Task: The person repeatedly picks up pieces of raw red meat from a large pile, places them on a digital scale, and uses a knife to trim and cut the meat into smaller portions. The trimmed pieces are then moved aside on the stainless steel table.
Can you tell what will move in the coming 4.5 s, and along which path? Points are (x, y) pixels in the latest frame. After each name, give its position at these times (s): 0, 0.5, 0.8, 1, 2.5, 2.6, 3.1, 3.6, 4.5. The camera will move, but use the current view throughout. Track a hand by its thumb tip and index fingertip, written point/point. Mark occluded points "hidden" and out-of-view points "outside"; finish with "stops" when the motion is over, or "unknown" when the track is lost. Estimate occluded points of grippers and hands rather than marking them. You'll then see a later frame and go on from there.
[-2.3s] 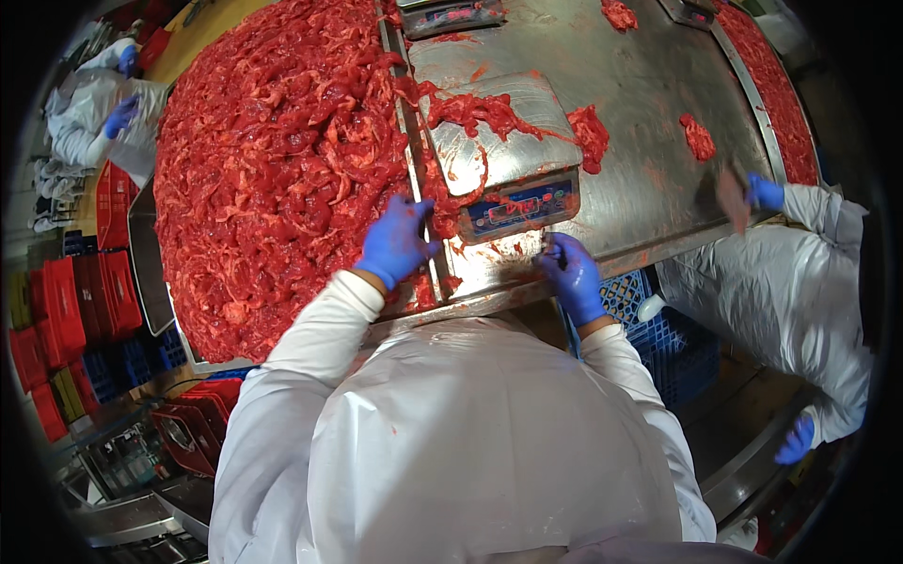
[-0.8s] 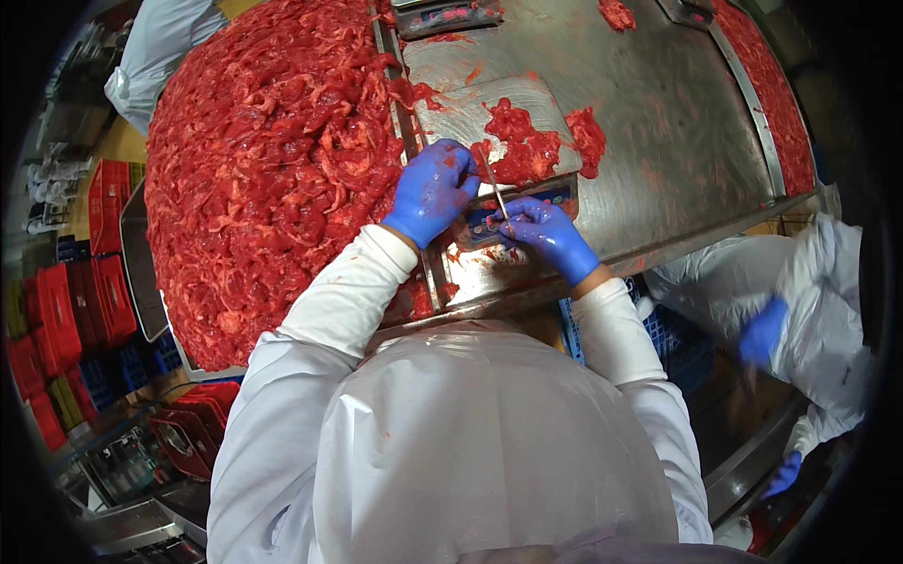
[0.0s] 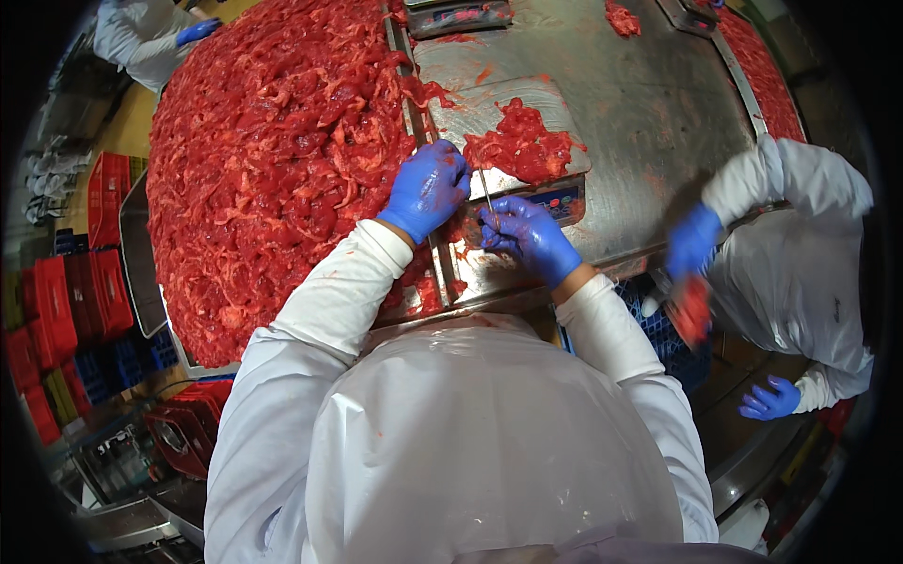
metal cutting scissors: (488, 200) (480, 143) (517, 281) (617, 205) hidden hidden (582, 227) (557, 240) (533, 243)
raw red meat portion: (518, 145) (526, 143) (526, 143) (526, 143) (526, 143) (553, 128) (627, 144) stops
raw red meat portion: hidden hidden hidden hidden hidden hidden (430, 162) (474, 153) (493, 140)
left hand: (466, 176)/(460, 174) (447, 186)/(443, 178) (381, 198)/(381, 187) (401, 139)/(390, 104) (391, 252)/(390, 224) (389, 240)/(388, 223) (437, 149)/(431, 143) (400, 207)/(399, 173) (443, 118)/(436, 79)
right hand: (490, 214)/(482, 214) (478, 166)/(468, 172) (530, 292)/(520, 277) (588, 233)/(591, 228) (443, 205)/(444, 161) (472, 139)/(485, 101) (566, 244)/(586, 222) (549, 267)/(559, 243) (532, 258)/(530, 248)

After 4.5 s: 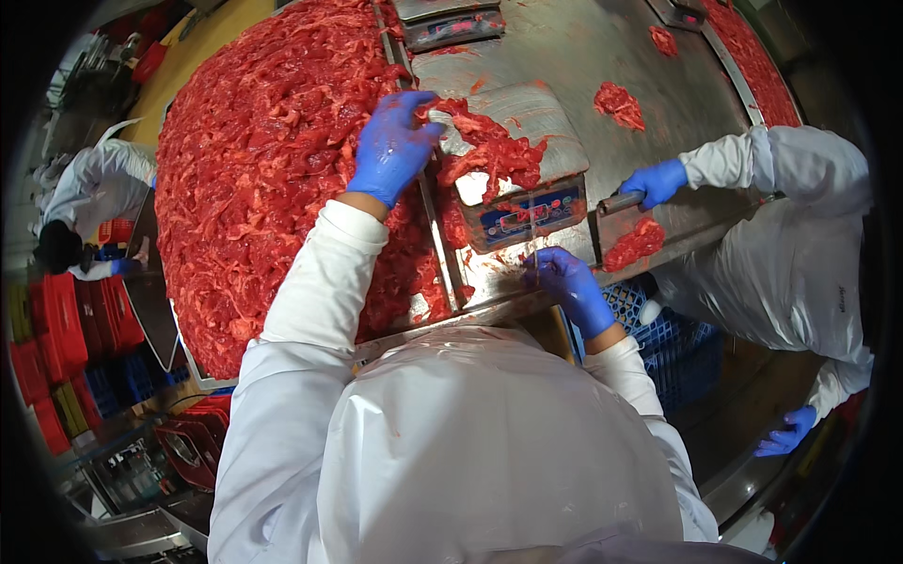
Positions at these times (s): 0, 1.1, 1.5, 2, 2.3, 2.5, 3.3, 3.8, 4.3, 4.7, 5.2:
metal cutting scissors: (535, 248) (480, 275) (538, 185) (507, 193) (493, 260) (558, 233) (576, 165) (584, 125) (557, 244) (557, 195) (510, 208)
raw red meat portion: (492, 151) (514, 149) (515, 146) (516, 145) (516, 145) (516, 145) (544, 125) (639, 152) stops
raw red meat portion: hidden hidden hidden hidden hidden hidden hidden (342, 191) (444, 123) (526, 139) (532, 144)
left hand: (444, 133)/(437, 94) (387, 256)/(387, 242) (488, 194)/(480, 188) (419, 206)/(412, 192) (411, 257)/(407, 243) (397, 257)/(391, 241) (369, 221)/(362, 202) (371, 225)/(355, 208) (453, 138)/(443, 117) (492, 151)/(479, 127) (479, 207)/(474, 191)
right hand: (534, 262)/(532, 252) (495, 290)/(491, 285) (539, 220)/(534, 208) (507, 225)/(507, 227) (511, 290)/(513, 269) (571, 253)/(572, 233) (486, 136)/(503, 105) (566, 145)/(584, 131) (553, 268)/(563, 243) (546, 225)/(548, 207) (525, 215)/(512, 224)

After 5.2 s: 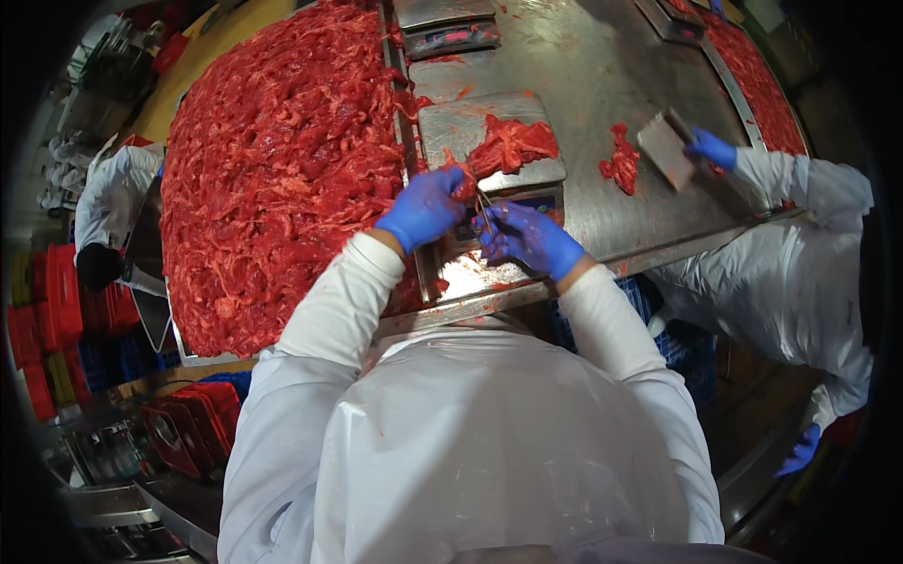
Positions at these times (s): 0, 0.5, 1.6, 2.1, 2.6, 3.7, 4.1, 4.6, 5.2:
metal cutting scissors: (483, 206) (465, 179) (498, 196) (492, 188) (527, 262) (619, 197) (566, 230) (566, 233) (511, 190)
raw red meat portion: (508, 147) (510, 147) (513, 148) (507, 146) (613, 165) stops
raw red meat portion: hidden hidden hidden hidden hidden (390, 151) (497, 142) (516, 139) (498, 149)
left hand: (454, 204)/(451, 189) (415, 258)/(418, 249) (470, 191)/(470, 180) (460, 194)/(461, 183) (390, 231)/(389, 213) (401, 145)/(391, 139) (409, 203)/(403, 191) (504, 144)/(499, 135) (419, 200)/(413, 190)
right hand: (496, 212)/(484, 222) (468, 206)/(461, 209) (515, 210)/(505, 217) (492, 195)/(494, 201) (539, 272)/(529, 264) (589, 208)/(610, 193) (539, 257)/(572, 217) (538, 255)/(569, 218) (509, 211)/(508, 211)

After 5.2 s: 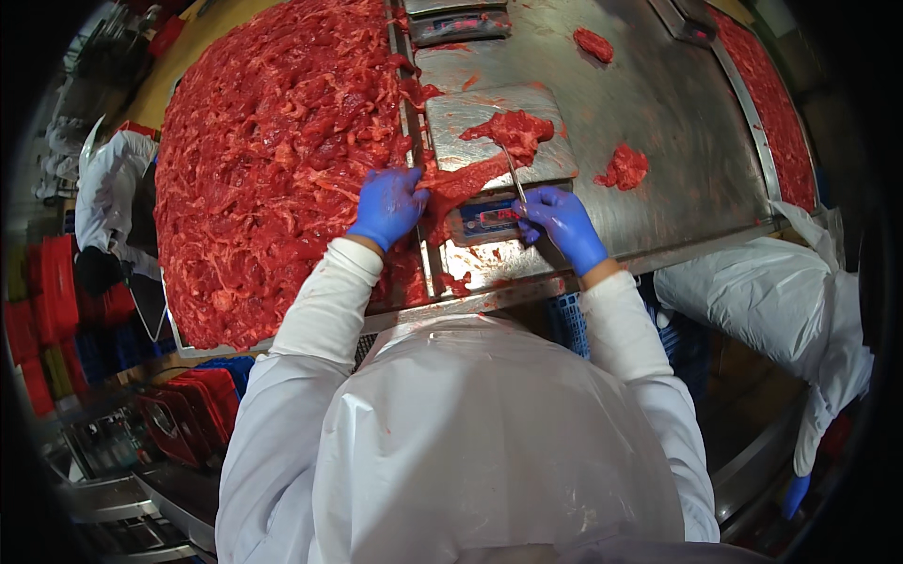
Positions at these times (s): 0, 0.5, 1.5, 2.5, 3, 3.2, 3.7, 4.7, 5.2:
metal cutting scissors: (518, 186) (529, 212) (582, 213) (472, 170) (486, 174) (489, 176) (501, 180) (485, 188) (486, 195)
raw red meat portion: (505, 142) (507, 138) (509, 139) (509, 139) (524, 128) (606, 129) (614, 143) stops
raw red meat portion: hidden hidden hidden hidden (384, 203) (404, 176) (507, 140) (494, 148) (502, 148)
left hand: (423, 192)/(417, 182) (455, 168)/(442, 165) (313, 166)/(306, 149) (457, 201)/(457, 187) (379, 205)/(379, 199) (400, 171)/(391, 159) (468, 174)/(462, 150) (418, 198)/(406, 191) (356, 200)/(348, 199)
right hand: (516, 208)/(514, 207) (544, 220)/(520, 232) (581, 237)/(572, 223) (483, 186)/(473, 190) (457, 157)/(464, 117) (550, 122)/(574, 105) (506, 214)/(507, 204) (493, 199)/(483, 205) (504, 217)/(491, 217)

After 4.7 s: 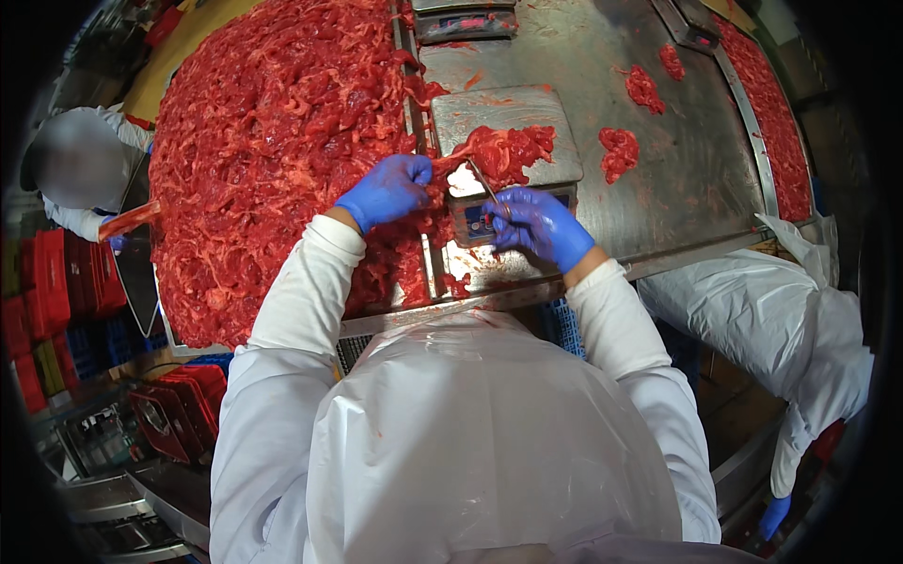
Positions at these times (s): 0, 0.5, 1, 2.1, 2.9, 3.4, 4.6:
metal cutting scissors: (490, 192) (491, 199) (516, 190) (476, 166) (525, 149) hidden (574, 230)
raw red meat portion: (501, 152) (510, 152) (510, 150) (502, 143) (526, 138) (514, 151) (621, 142)
left hand: (422, 198)/(410, 191) (358, 198)/(349, 197) (469, 163)/(470, 155) (457, 190)/(457, 180) (495, 169)/(504, 126) (518, 186)/(512, 128) (546, 127)/(535, 109)
right hand: (498, 203)/(486, 208) (508, 222)/(495, 221) (521, 229)/(514, 216) (483, 183)/(478, 187) (511, 179)/(511, 171) (485, 172)/(516, 130) (541, 250)/(578, 214)

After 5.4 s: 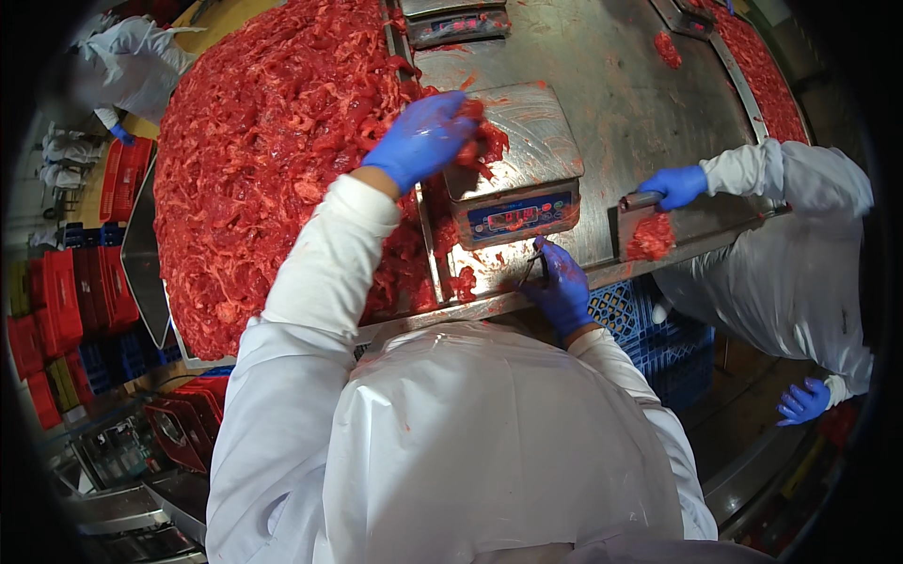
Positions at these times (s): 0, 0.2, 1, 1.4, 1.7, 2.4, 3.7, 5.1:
metal cutting scissors: (539, 264) (542, 258) (489, 153) (580, 227) (578, 236) (504, 164) (549, 123) (564, 240)
raw red meat portion: (478, 138) (533, 145) (497, 147) (497, 147) (509, 149) (506, 147) (502, 127) (611, 135)
left hand: (473, 126)/(470, 123) (534, 151)/(526, 121) (427, 225)/(417, 223) (412, 251)/(415, 245) (470, 177)/(473, 155) (423, 152)/(426, 114) (479, 161)/(480, 146) (509, 152)/(515, 136)
right hand: (521, 284)/(538, 242) (525, 276)/(545, 238) (494, 185)/(484, 178) (589, 249)/(571, 238) (584, 257)/(570, 246) (492, 187)/(492, 175) (530, 126)/(537, 118) (538, 262)/(570, 218)

